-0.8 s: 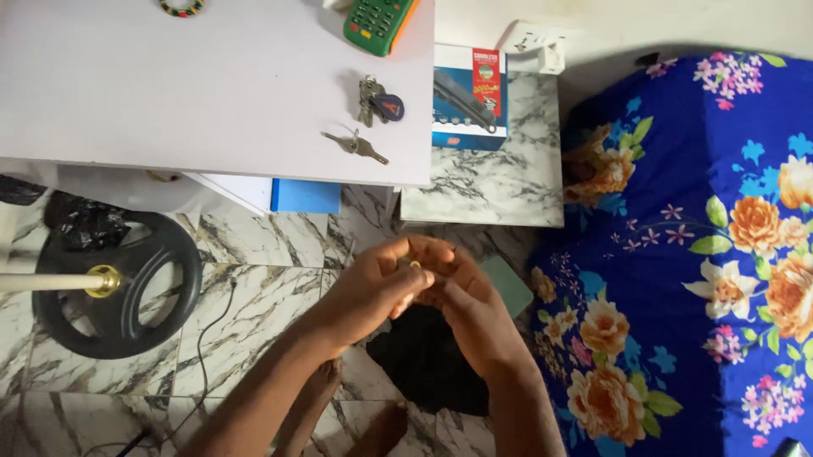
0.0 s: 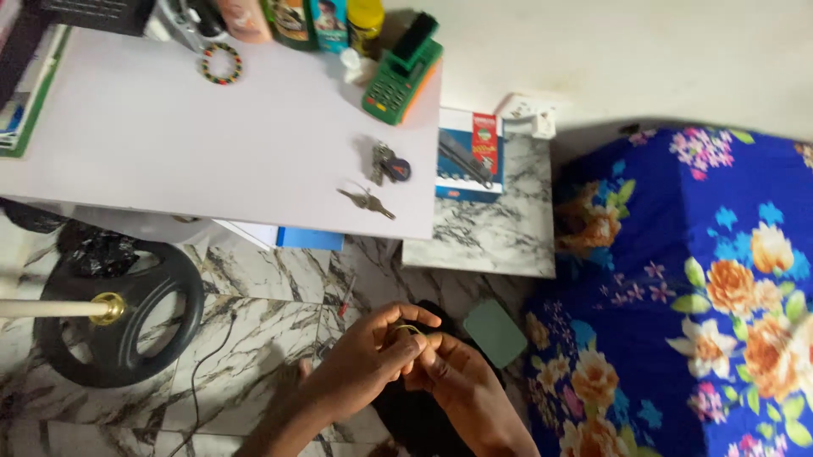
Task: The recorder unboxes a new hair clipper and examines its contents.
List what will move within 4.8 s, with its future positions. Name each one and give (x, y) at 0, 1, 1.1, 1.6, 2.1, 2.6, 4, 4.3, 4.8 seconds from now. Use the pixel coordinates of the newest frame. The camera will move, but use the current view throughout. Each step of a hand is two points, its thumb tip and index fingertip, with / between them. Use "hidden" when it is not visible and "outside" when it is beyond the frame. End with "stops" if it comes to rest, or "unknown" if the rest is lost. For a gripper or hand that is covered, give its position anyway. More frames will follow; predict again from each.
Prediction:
thin rubber band: (408, 331) outside outside outside outside hidden hidden hidden hidden
mint green lidded plastic container: (494, 333) (494, 333) (494, 333) (494, 333) (494, 333) (494, 333) (523, 323) (523, 319) (517, 317)
left hand: (420, 338)/(432, 326) outside outside outside (381, 24)/outside (536, 291)/(556, 268) (500, 304)/(517, 282) (501, 294)/(521, 279) (492, 291)/(508, 278)
right hand: (433, 343)/(408, 349) outside outside outside outside/(410, 6) (550, 283)/(536, 283) (537, 346)/(547, 337) (538, 343)/(546, 334) (537, 350)/(548, 340)

